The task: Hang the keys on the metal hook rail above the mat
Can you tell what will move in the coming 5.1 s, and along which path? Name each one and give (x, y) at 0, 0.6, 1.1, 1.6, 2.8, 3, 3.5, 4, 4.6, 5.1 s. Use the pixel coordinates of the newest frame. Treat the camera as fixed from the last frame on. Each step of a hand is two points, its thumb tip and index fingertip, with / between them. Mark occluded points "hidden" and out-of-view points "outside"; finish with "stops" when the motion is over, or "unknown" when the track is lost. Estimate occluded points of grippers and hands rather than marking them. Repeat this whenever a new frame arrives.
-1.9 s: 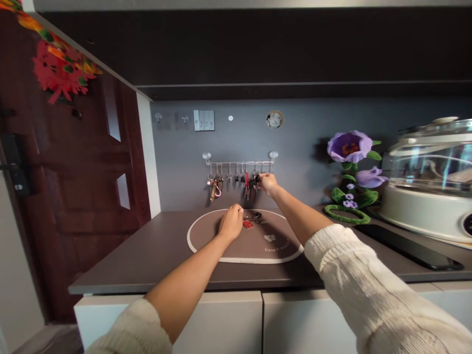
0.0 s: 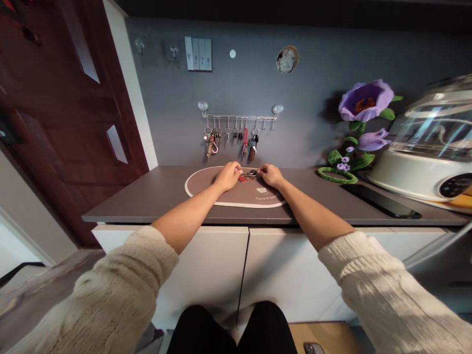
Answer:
bunch of silver keys: (253, 175) (252, 175) (255, 174) (257, 168) (244, 170) (246, 168) (261, 155) (266, 139) (264, 141) (263, 143)
right hand: (258, 172)/(257, 174) (255, 172)/(257, 176) (257, 165)/(257, 168) (260, 155)/(258, 159) (246, 166)/(248, 168) (249, 162)/(251, 165) (262, 150)/(265, 153) (270, 132)/(271, 130) (266, 134)/(266, 133) (266, 134)/(266, 136)

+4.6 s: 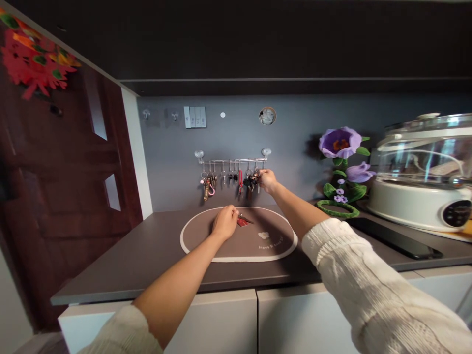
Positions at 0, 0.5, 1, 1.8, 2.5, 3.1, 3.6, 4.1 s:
key with red tag: (243, 221) (243, 221) (243, 221) (243, 221) (239, 221) (238, 214) (235, 216) (237, 213)
right hand: (258, 173)/(258, 173) (258, 174)/(258, 175) (260, 177)/(261, 178) (242, 209)/(241, 211) (241, 213)/(241, 216) (238, 205)/(238, 207) stops

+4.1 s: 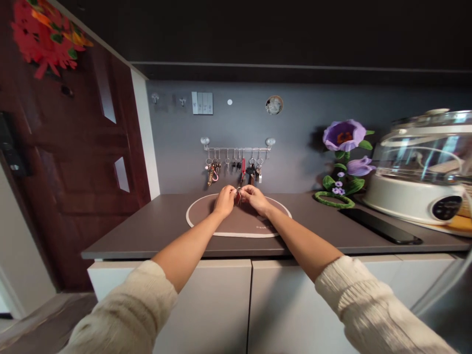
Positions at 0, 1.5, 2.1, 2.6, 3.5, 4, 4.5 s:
key with red tag: (240, 196) (269, 164) (270, 166) stops
left hand: (234, 190)/(236, 193) (234, 194)/(235, 196) (234, 195)/(235, 196) (234, 195)/(235, 196) (224, 212)/(205, 174) (222, 219)/(205, 182) (216, 174)/(203, 165)
right hand: (239, 190)/(242, 192) (269, 161)/(268, 162) (268, 165)/(268, 165) (272, 174)/(273, 172) (256, 206)/(272, 176) (258, 211)/(272, 179) (260, 170)/(276, 163)

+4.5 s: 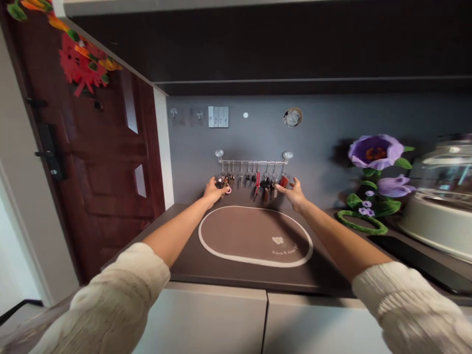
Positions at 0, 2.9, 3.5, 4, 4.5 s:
key with red tag: (283, 183) (250, 217) (250, 217) hidden hidden
keys with tan leather strap: (222, 185) (232, 224) stops
keys with pink loop: (229, 186) (246, 228) stops
black-headed key: (253, 179) (255, 172) (250, 192) hidden hidden
keys with red strap: (257, 183) (258, 175) (257, 191) (255, 219) (255, 219)
left hand: (229, 188)/(216, 177) (246, 231)/(248, 217) (243, 233)/(240, 220) (239, 221)/(239, 213) (214, 199)/(211, 226)
right hand: (276, 185)/(293, 177) (252, 174)/(252, 176) (249, 197)/(252, 195) (255, 222)/(254, 219) (271, 200)/(275, 226)

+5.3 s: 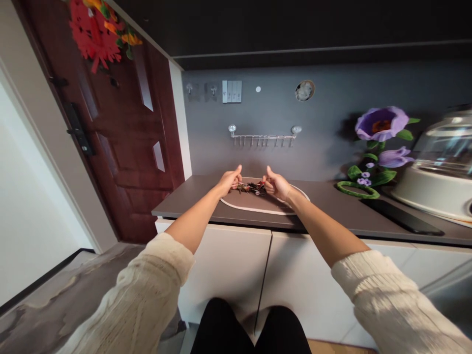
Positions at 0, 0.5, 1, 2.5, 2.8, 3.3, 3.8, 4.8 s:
keys with tan leather strap: (244, 187) (244, 187) hidden (242, 177) (242, 177) (245, 176) (248, 181) (243, 180)
left hand: (239, 164)/(237, 181) (241, 176)/(241, 178) (247, 187)/(244, 186) (239, 173)/(242, 170) (238, 172)/(240, 170) (240, 173)/(239, 171) (247, 176)/(246, 177) (241, 172)/(243, 176)
right hand: (270, 166)/(268, 182) (252, 171)/(253, 174) (254, 177)/(252, 178) (248, 178)/(247, 174) (248, 178)/(247, 179) (254, 169)/(253, 172) (253, 170)/(251, 172) (248, 172)/(248, 175)

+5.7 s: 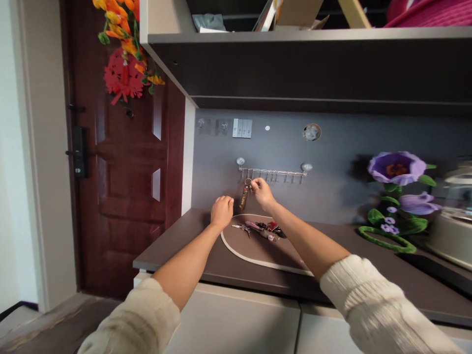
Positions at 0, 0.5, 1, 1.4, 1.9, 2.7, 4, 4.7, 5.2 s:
small silver keys: (243, 229) (243, 229) (243, 229) (243, 229) (243, 229) (243, 229) (246, 228) (245, 220) (247, 221)
left hand: (232, 200)/(233, 204) (233, 202)/(233, 206) (235, 203)/(235, 207) (235, 203)/(234, 208) (240, 210)/(239, 213) (247, 226)/(247, 228) (249, 225)/(249, 227) (247, 211)/(245, 214) (250, 213)/(246, 214)

